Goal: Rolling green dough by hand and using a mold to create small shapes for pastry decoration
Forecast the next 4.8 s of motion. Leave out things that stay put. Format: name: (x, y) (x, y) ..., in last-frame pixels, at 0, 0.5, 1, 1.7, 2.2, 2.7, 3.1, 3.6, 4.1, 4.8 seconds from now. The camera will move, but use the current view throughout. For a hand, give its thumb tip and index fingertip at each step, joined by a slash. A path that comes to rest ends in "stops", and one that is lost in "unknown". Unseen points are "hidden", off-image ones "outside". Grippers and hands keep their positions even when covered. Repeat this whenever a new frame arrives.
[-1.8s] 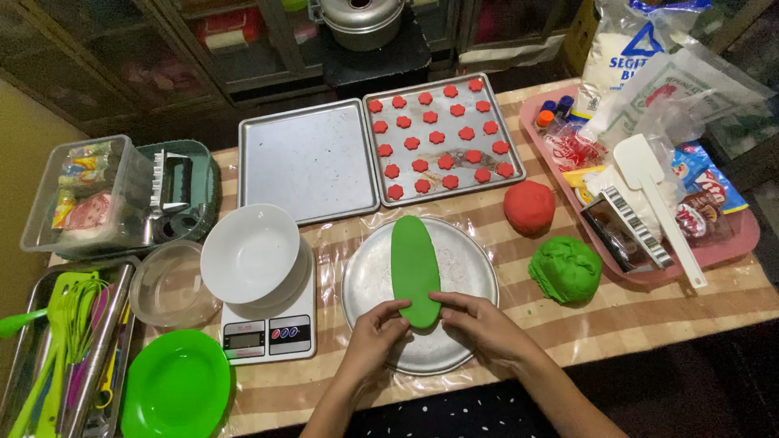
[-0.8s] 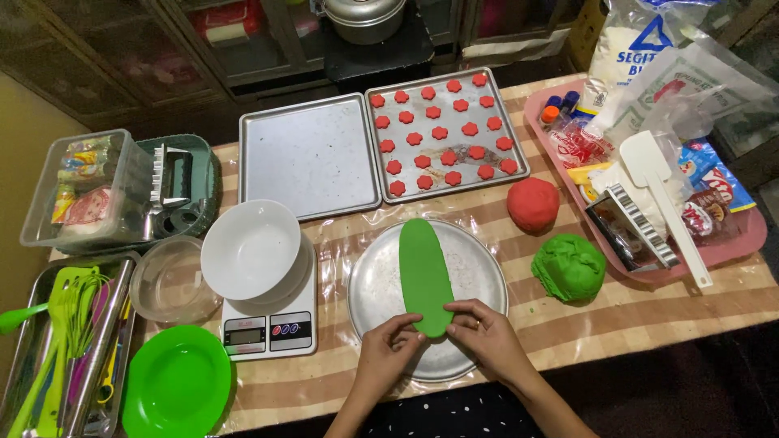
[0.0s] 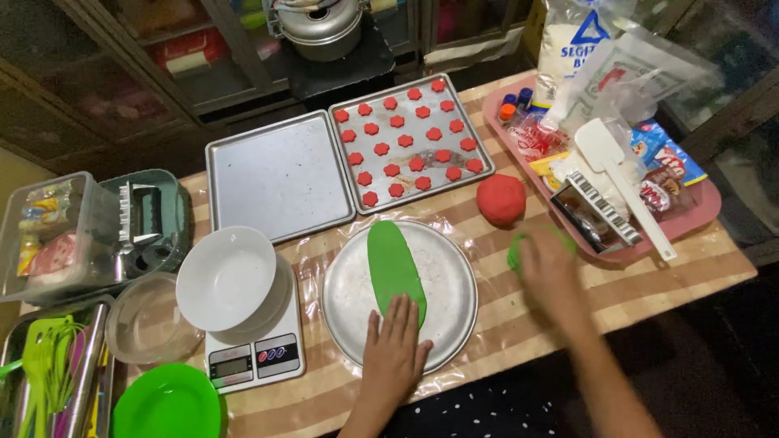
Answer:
metal cookie mold with black handle: (594, 213) (599, 211) (569, 197) (389, 273) (391, 275) (397, 281) (400, 286) (402, 293) stops
left hand: (432, 341)/(416, 303) (440, 336)/(417, 293) (417, 330)/(383, 292) (416, 336)/(378, 295) (394, 327)/(370, 289) (431, 224)/(433, 210) (425, 228)/(433, 220) (422, 232)/(431, 225) (422, 250)/(434, 220) (421, 240)/(435, 222)
right hand: (527, 242)/(519, 234) (575, 226)/(571, 222) (563, 216)/(570, 196) (385, 259)/(387, 258) (402, 251)/(404, 236) (403, 322)/(384, 304) (407, 309)/(386, 297) (418, 307)/(395, 297) (423, 324)/(419, 271) (436, 282)/(423, 267)

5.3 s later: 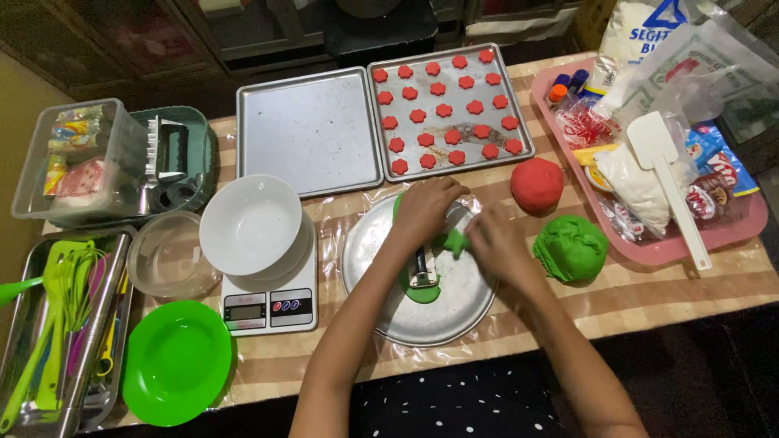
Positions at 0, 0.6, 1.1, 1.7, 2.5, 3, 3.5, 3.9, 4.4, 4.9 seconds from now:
flattened green dough sheet: (421, 293) (421, 293) (421, 293) (421, 293) (421, 293) (421, 293) (421, 293) (407, 275) (394, 314) (481, 333)
metal cookie mold with black handle: (421, 263) (423, 262) (423, 262) (422, 263) (422, 262) (420, 264) (418, 241) (419, 241) (421, 243) (419, 229)
green dough scrap: (452, 242) hidden hidden (511, 146) (517, 213) (521, 250) stops
left hand: (443, 209)/(463, 196) (444, 205)/(470, 182) (447, 204)/(472, 177) (441, 195)/(464, 152) (444, 201)/(466, 167) (441, 192)/(463, 166) (390, 217)/(416, 186) (390, 220)/(386, 214) (332, 345)/(335, 342) (467, 319)/(469, 321)
right hand: (471, 232)/(473, 233) (443, 239)/(445, 228) (445, 227)/(448, 220) (516, 120)/(506, 125) (504, 247)/(497, 241) (438, 279)/(414, 252) (442, 278)/(413, 249) (443, 278)/(414, 249) (451, 277)/(417, 250) (425, 297)/(412, 253)

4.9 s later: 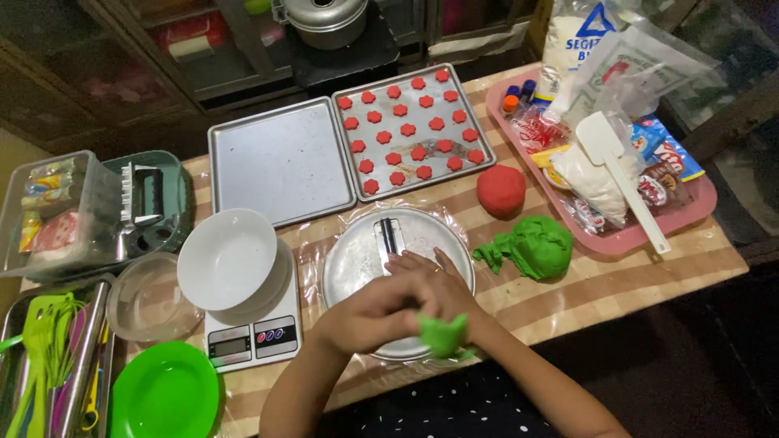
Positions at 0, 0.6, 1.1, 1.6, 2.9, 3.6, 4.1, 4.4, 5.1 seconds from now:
flattened green dough sheet: (442, 335) (491, 252) stops
metal cookie mold with black handle: (391, 243) (393, 256) (391, 257) (391, 258) (595, 178) (590, 189) (592, 183) stops
green dough flower: hidden hidden hidden hidden (385, 231) (385, 228) (385, 226) (385, 225) (313, 116)
left hand: (421, 321)/(427, 324) (381, 259)/(384, 236) (416, 320)/(371, 269) (415, 322)/(372, 271) (380, 248)/(377, 226) (376, 242)/(387, 237) (373, 240)/(385, 234) (380, 233)/(394, 220) (309, 117)/(307, 111)
right hand: (404, 309)/(387, 267) (409, 288)/(387, 268) (397, 247)/(378, 232) (383, 250)/(381, 215) (577, 201)/(573, 180) (610, 217)/(600, 203) (614, 229)/(602, 214) (615, 235)/(606, 218) (612, 253)/(597, 230)

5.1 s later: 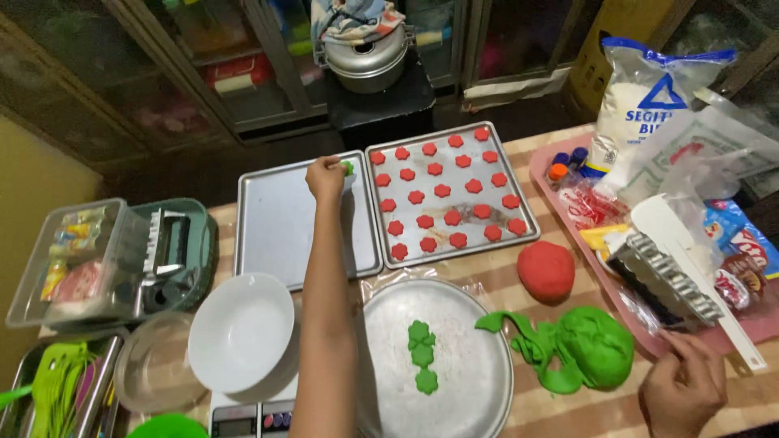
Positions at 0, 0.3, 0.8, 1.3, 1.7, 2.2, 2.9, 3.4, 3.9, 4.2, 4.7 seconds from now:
green dough flower: (419, 332) (419, 332) (419, 332) (419, 332) (425, 329) (426, 326) (414, 324) (415, 317) (412, 322) (406, 318) (415, 322)
green dough flower: (422, 355) (422, 355) (422, 355) (422, 355) (422, 355) (422, 355) (419, 345) (418, 329) (434, 327) (412, 326) (412, 326)
left hand: (342, 168)/(341, 161) (347, 163)/(345, 159) (347, 165)/(350, 162) (409, 164)/(426, 157) (412, 328)/(415, 323) (406, 329)/(423, 325) (406, 321)/(425, 310) (414, 317)/(429, 296) (421, 328)/(428, 306) (414, 324)/(420, 303) (419, 327)/(416, 306)
right hand: (682, 361)/(664, 332) (676, 363)/(664, 332) (675, 358)/(666, 331) (684, 364)/(669, 333) (682, 353)/(660, 329) (674, 354)/(655, 329) (598, 331)/(590, 320) (425, 330)/(421, 318) (439, 318)/(432, 316) (451, 326)/(443, 299) (425, 341)/(424, 320)

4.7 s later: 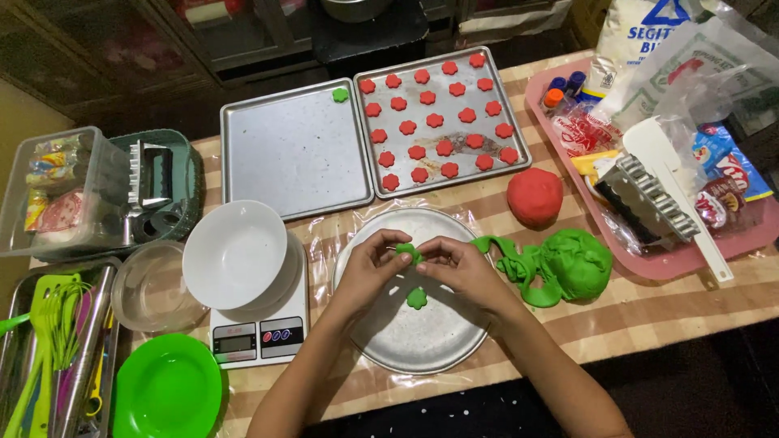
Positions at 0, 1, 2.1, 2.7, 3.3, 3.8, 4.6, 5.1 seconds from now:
green dough flower: (407, 252) (422, 259) (323, 105) (324, 105) (324, 101) stops
green dough flower: (403, 257) (403, 257) (403, 257) (403, 257) (403, 257) (404, 261) (401, 246) (399, 237)
left hand: (410, 256)/(407, 236) (412, 262)/(418, 243) (310, 107)/(318, 100) (331, 107)/(317, 98) (327, 86)/(317, 66) (404, 255)/(414, 236) (401, 263)/(407, 251) (389, 234)/(400, 226)
right hand: (417, 269)/(415, 250) (435, 254)/(429, 254) (436, 278)/(432, 279) (438, 282)/(434, 282) (449, 266)/(440, 265) (494, 253)/(471, 236) (469, 266)/(452, 256) (465, 257)/(449, 247)

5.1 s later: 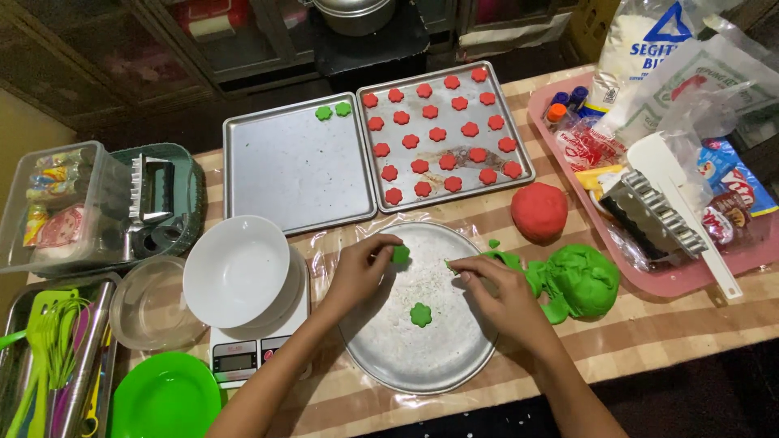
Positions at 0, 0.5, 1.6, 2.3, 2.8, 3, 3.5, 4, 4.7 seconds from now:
green dough flower: (399, 254) (427, 275) (427, 285) (433, 286) (430, 289) stops
left hand: (389, 251)/(400, 243) (423, 276)/(421, 253) (428, 287)/(430, 273) stops
right hand: (467, 276)/(451, 266) (444, 279)/(437, 272) (456, 268)/(450, 271) (445, 283)/(440, 277) (454, 274)/(457, 270) (449, 280)/(443, 274) (439, 292)/(435, 283) (449, 281)/(447, 274) (447, 280)/(442, 280)

